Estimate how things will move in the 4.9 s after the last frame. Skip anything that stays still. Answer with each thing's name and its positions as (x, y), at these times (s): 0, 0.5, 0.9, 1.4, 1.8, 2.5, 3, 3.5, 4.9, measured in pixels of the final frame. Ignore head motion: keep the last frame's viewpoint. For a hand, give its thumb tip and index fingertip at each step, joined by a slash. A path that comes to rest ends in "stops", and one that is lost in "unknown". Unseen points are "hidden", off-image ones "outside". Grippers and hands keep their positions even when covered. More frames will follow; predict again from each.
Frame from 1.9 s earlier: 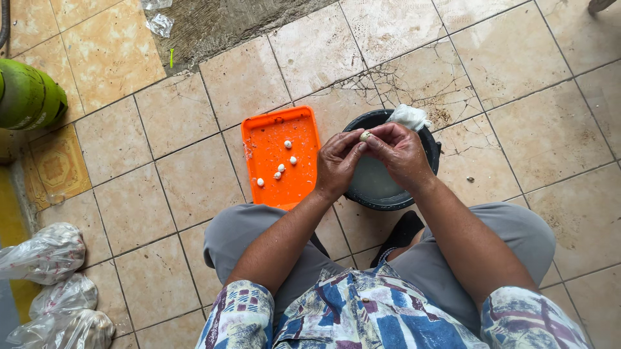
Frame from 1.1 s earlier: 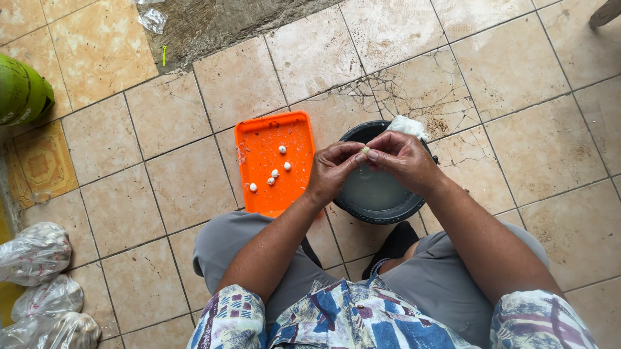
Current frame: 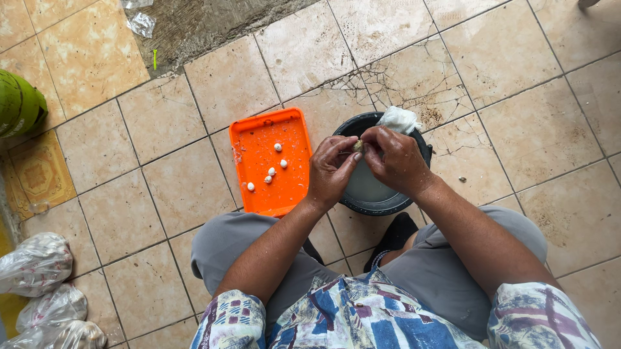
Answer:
small quail egg: (358, 145) (362, 135) (366, 137) (365, 140) (364, 133) (362, 148) (364, 150) (367, 153) (354, 148)
left hand: (359, 154)/(358, 140) (360, 141)/(361, 128) (365, 144)/(365, 132) (365, 144)/(363, 133) (365, 137)/(366, 126) (362, 154)/(368, 142) (366, 158)/(370, 142) (368, 163)/(372, 145) (353, 158)/(353, 142)
right hand: (366, 144)/(366, 137) (373, 139)/(371, 133) (372, 137)/(372, 131) (371, 138)/(372, 133) (373, 131)/(377, 129) (372, 151)/(371, 144) (374, 152)/(369, 142) (376, 150)/(378, 146) (360, 150)/(355, 146)

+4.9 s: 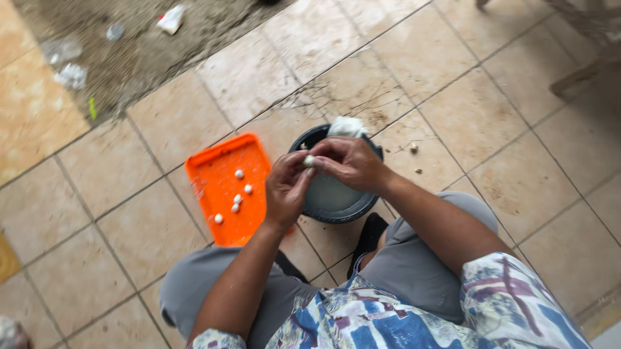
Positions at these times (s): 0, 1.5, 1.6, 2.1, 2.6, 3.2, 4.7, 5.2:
right hand: (315, 161)/(310, 159) (322, 161)/(319, 153) (322, 161)/(320, 153) (335, 143)/(327, 142) (325, 156)/(321, 154) (326, 154)/(323, 149) (329, 156)/(326, 152) (323, 164)/(321, 156)

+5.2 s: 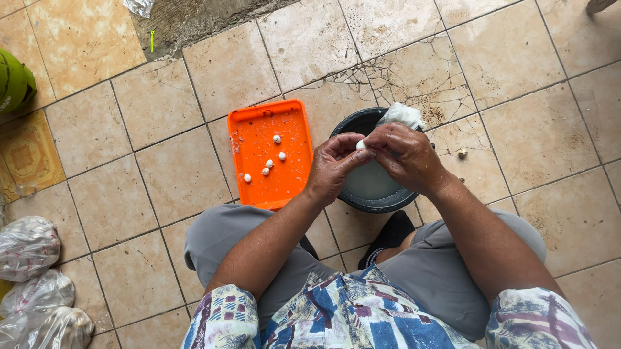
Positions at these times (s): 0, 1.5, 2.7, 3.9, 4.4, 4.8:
small quail egg: (361, 145) (288, 136) (280, 174) stops
left hand: (364, 153)/(364, 139) (286, 121)/(287, 117) (374, 177)/(370, 166) (374, 154)/(374, 146) (365, 151)/(365, 135) (363, 160)/(363, 149)
right hand: (369, 151)/(370, 142) (460, 74)/(461, 74) (374, 149)/(372, 148) (352, 181)/(349, 172) (371, 148)/(370, 142) (370, 152)/(374, 146)

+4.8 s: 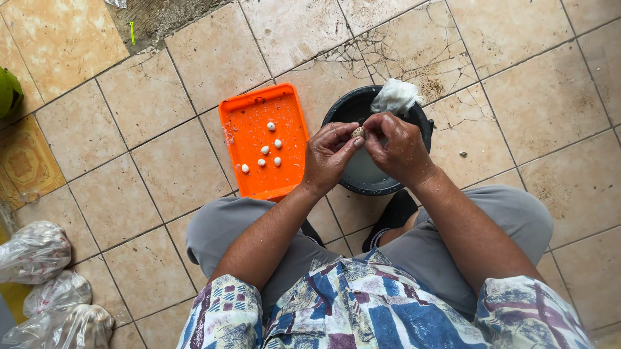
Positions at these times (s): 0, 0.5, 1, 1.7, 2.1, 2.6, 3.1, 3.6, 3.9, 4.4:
small quail egg: (358, 132) (358, 133) (356, 130) (358, 136) (359, 135) (349, 131) (354, 137) (354, 136) (347, 126) (351, 131)
left hand: (360, 141)/(360, 129) (351, 136)/(358, 125) (346, 133)/(355, 122) (356, 143)/(358, 129) (350, 139)/(358, 126) (344, 133)/(355, 125) (357, 145)/(357, 133) (348, 138)/(359, 129) (344, 132)/(347, 117) (347, 137)/(348, 124)
right hand: (366, 132)/(370, 125) (368, 135)/(367, 126) (369, 134)/(370, 128) (366, 134)/(365, 127) (368, 133)/(369, 129) (382, 123)/(375, 119) (360, 137)/(361, 130) (379, 121)/(375, 118) (358, 134)/(355, 130) (358, 133)/(360, 126)

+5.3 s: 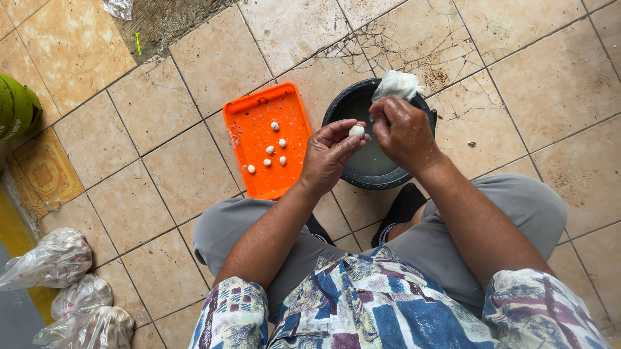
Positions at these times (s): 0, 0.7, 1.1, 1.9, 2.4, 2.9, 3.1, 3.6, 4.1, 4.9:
small quail egg: (356, 132) (356, 131) (358, 129) (345, 127) (353, 129) (356, 132) (354, 133) (356, 129) (342, 123) (348, 131)
left hand: (354, 139)/(355, 122) (359, 141)/(357, 124) (350, 134)/(355, 119) (342, 128)/(345, 116) (356, 138)/(354, 120) (359, 139)/(356, 122) (360, 140)/(357, 125) (352, 133)/(353, 115) (339, 125)/(345, 113) (351, 136)/(345, 126)
right hand: (379, 116)/(375, 111) (366, 125)/(364, 116) (370, 123)/(369, 119) (382, 107)/(378, 104) (362, 126)/(361, 118) (368, 125)/(364, 117) (364, 130)/(361, 120) (368, 126)/(369, 118) (388, 109)/(379, 104) (358, 131)/(358, 126)

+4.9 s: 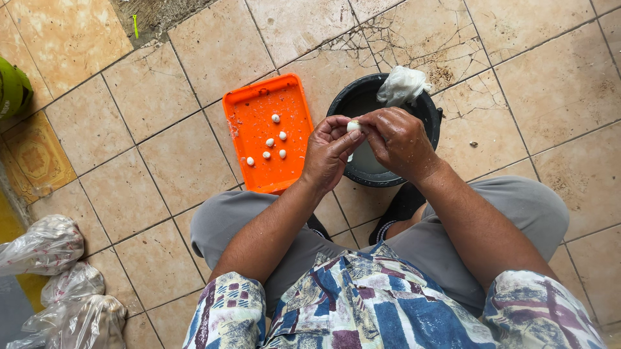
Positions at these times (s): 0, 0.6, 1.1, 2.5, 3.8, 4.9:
small quail egg: (353, 127) (291, 121) (238, 116) stops
left hand: (354, 132)/(348, 121) (284, 114)/(284, 112) (321, 110)/(320, 102) (367, 127)/(369, 122) (360, 123)/(359, 111) (374, 126)/(375, 123)
right hand: (363, 127)/(362, 122) (383, 144)/(374, 137) (352, 127)/(347, 120) (361, 128)/(362, 118) (347, 150)/(344, 149) (372, 117)/(373, 106)

